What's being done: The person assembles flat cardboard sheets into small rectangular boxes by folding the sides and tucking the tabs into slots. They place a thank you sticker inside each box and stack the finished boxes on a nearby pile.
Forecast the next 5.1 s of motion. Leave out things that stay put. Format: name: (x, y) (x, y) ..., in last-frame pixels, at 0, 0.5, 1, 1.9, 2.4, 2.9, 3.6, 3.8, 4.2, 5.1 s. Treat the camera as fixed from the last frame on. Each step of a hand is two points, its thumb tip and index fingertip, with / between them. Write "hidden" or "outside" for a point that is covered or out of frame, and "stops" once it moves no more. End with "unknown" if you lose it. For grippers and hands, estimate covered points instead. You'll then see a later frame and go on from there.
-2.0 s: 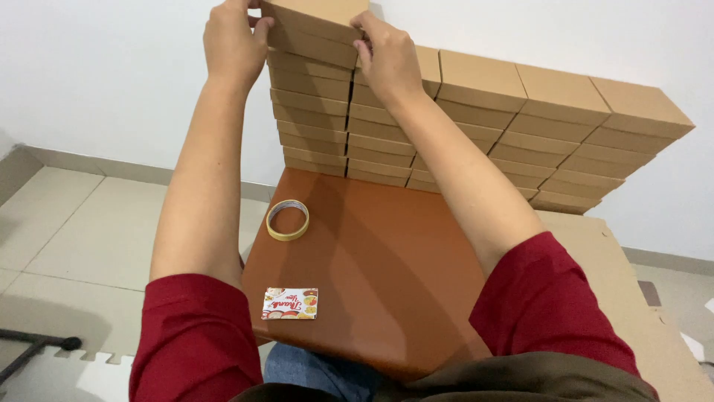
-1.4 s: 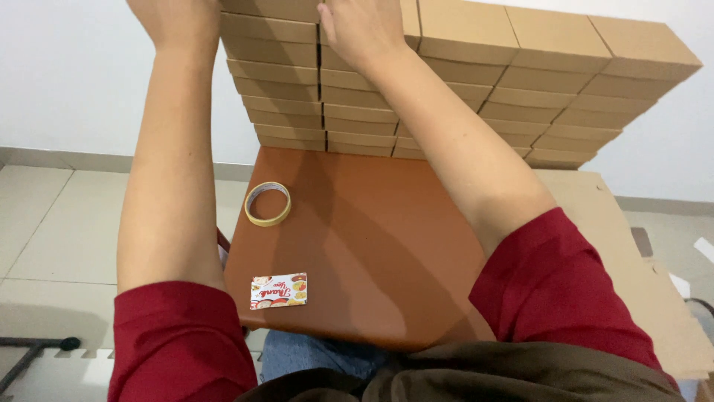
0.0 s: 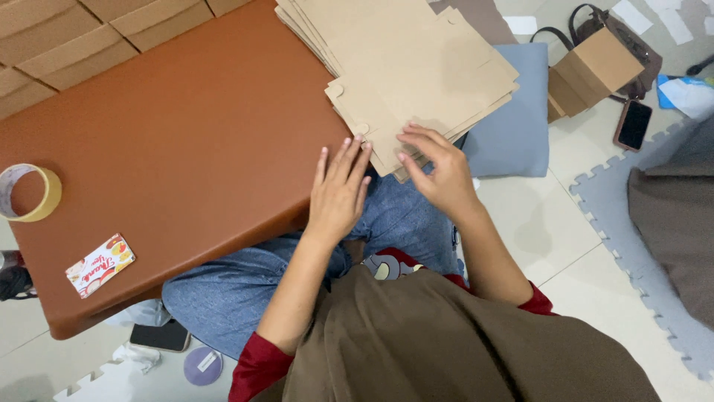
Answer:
die-cut cardboard box blank: (407, 65) (407, 65) (407, 50) (254, 161) (207, 170) (211, 163) (211, 163) (213, 167) (225, 181) (222, 186)
left hand: (369, 177)/(371, 144) (367, 185)/(371, 155) (364, 190)/(371, 157) (238, 274)/(228, 263) (160, 250)/(152, 264) (169, 249)/(136, 224) (211, 262)/(161, 230) (222, 266)/(169, 229) (192, 287)/(183, 252) (219, 234)/(145, 217)
right hand: (401, 158)/(398, 142) (385, 174)/(392, 137) (433, 136)/(431, 124) (238, 255)/(231, 254) (277, 199)/(270, 184) (240, 256)/(231, 210) (267, 256)/(244, 204) (284, 237)/(272, 178) (312, 227)/(280, 211) (261, 214)/(260, 183)

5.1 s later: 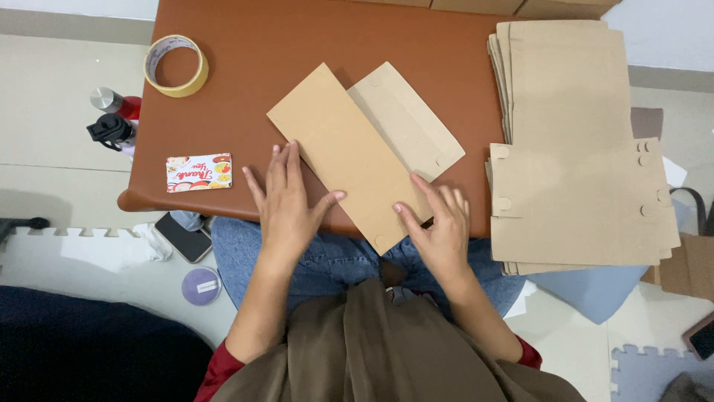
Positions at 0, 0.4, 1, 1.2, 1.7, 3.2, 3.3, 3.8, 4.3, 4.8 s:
die-cut cardboard box blank: (363, 151) (371, 141) (364, 145) (362, 146) (362, 147) (341, 147) (340, 147) (339, 152) (343, 139) (372, 74)
left hand: (347, 197)/(296, 143) (330, 148)/(319, 108) (369, 162)/(354, 123) (370, 162)/(353, 123) (369, 164)/(355, 127) (318, 195)/(334, 158) (319, 197)/(335, 159) (313, 197)/(321, 154) (336, 202)/(319, 153) (375, 189)/(365, 148)
right hand: (394, 203)/(411, 176) (373, 213)/(392, 185) (391, 192)/(417, 151) (390, 148)/(410, 119) (402, 176)/(417, 141) (377, 209)/(392, 166) (378, 189)/(393, 148) (362, 171)/(365, 95) (427, 154)/(422, 145) (439, 41)/(441, 41)

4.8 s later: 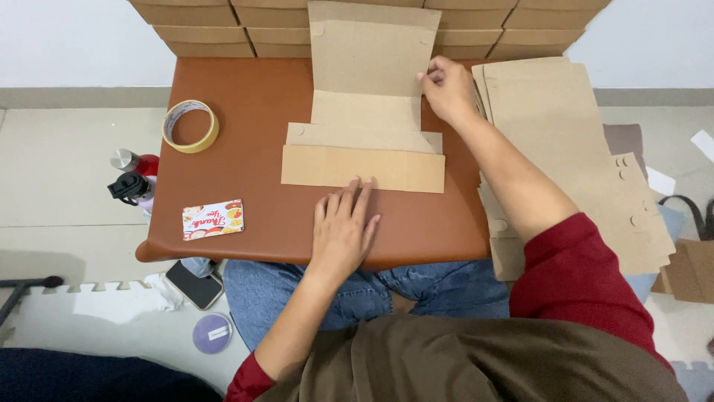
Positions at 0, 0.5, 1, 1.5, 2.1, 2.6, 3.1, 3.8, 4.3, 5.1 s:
die-cut cardboard box blank: (366, 112) (377, 112) (360, 145) (360, 144) (359, 144) (360, 141) (361, 136) (360, 135) (356, 122) (364, 157)
left hand: (377, 216)/(365, 179) (339, 164)/(342, 147) (344, 245)/(358, 240) (342, 247)/(350, 240) (298, 243)/(304, 233) (346, 236)/(355, 213) (352, 228)/(307, 183) (369, 194)/(342, 146) (342, 149)/(343, 134) (342, 129)/(337, 118)
right hand: (425, 78)/(427, 78) (453, 170)/(452, 170) (460, 231)/(453, 214) (389, 266)/(394, 228) (411, 234)/(395, 211) (407, 234)/(395, 217) (406, 231)/(440, 181) (402, 185)/(390, 155) (388, 148)/(388, 129) (385, 128)/(384, 123)

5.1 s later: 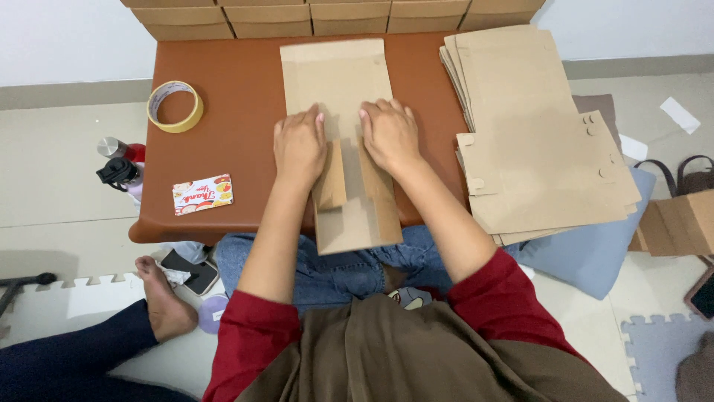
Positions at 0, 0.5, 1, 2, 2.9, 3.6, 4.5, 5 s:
die-cut cardboard box blank: (345, 143) (354, 185) (359, 178) (348, 183) (325, 152) (318, 154) stops
left hand: (321, 116)/(317, 108) (324, 173)/(298, 140) (343, 131)/(313, 107) (284, 88)/(275, 92) (389, 194)/(385, 169) (387, 192)/(392, 197) (392, 203)/(392, 210) (393, 198)/(392, 207)
right hand: (362, 113)/(361, 109) (377, 167)/(387, 131) (346, 124)/(365, 102) (440, 228)/(436, 211) (445, 208)/(443, 181) (408, 182)/(411, 183) (404, 190)/(409, 192) (406, 195)/(412, 194)

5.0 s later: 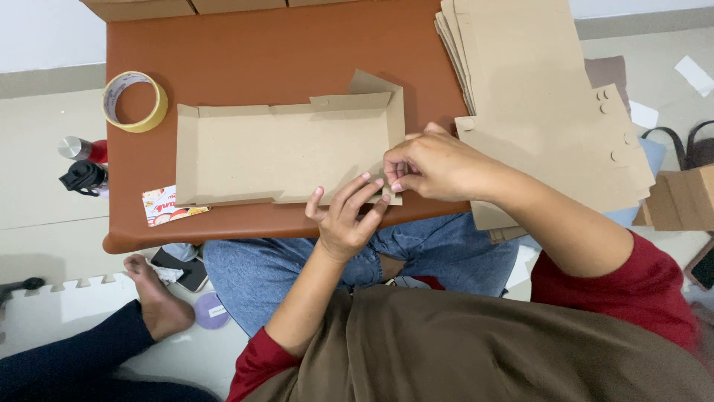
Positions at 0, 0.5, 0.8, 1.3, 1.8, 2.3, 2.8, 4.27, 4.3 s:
die-cut cardboard box blank: (292, 151) (292, 148) (290, 148) (287, 149) (288, 150) (342, 127) stops
left hand: (383, 192)/(382, 201) (378, 200)/(376, 214) (377, 188)/(380, 199) (382, 190)/(382, 197) (370, 193)/(387, 191) (343, 210)/(359, 216) (343, 231)/(333, 230) (337, 216)/(334, 218) (337, 215)/(334, 218)
right hand: (398, 188)/(404, 187) (398, 186)/(395, 186) (399, 180)/(399, 180) (397, 179)/(396, 185) (378, 141)/(372, 143) (450, 135)/(438, 139) (362, 206)/(361, 201) (350, 218)/(355, 228) (350, 218)/(355, 228)

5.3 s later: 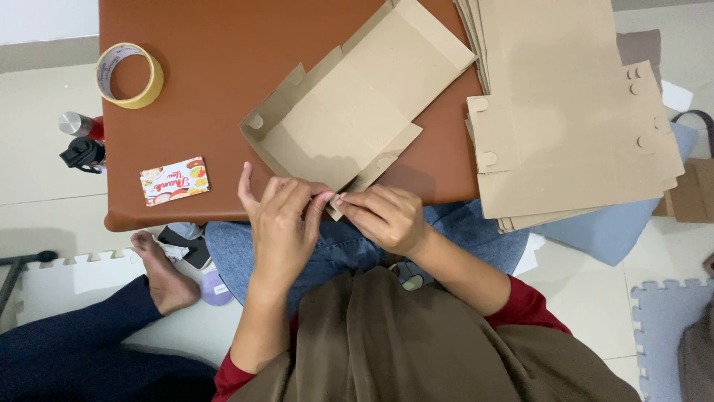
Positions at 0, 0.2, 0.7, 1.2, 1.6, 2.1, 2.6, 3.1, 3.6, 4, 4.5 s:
die-cut cardboard box blank: (355, 108) (353, 108) (356, 107) (351, 111) (351, 111) (352, 113) (349, 95) (329, 110) (333, 99) (334, 102) (337, 108)
left hand: (332, 189)/(327, 195) (327, 187)/(325, 192) (331, 192)/(327, 194) (340, 212)/(335, 191) (333, 214)/(339, 195) (330, 211)/(326, 205) (346, 186)/(336, 160) (324, 174)/(328, 178) (329, 177)/(336, 182) (333, 176)/(335, 187) (334, 182)/(336, 193)
right hand: (341, 199)/(347, 208) (340, 201)/(343, 206) (343, 202)/(341, 205) (341, 201)/(349, 214) (337, 206)/(345, 218) (338, 195)/(343, 201) (410, 153)/(401, 136) (376, 153)/(381, 145) (342, 157)/(350, 158) (340, 160)/(347, 164) (343, 166)/(351, 173)

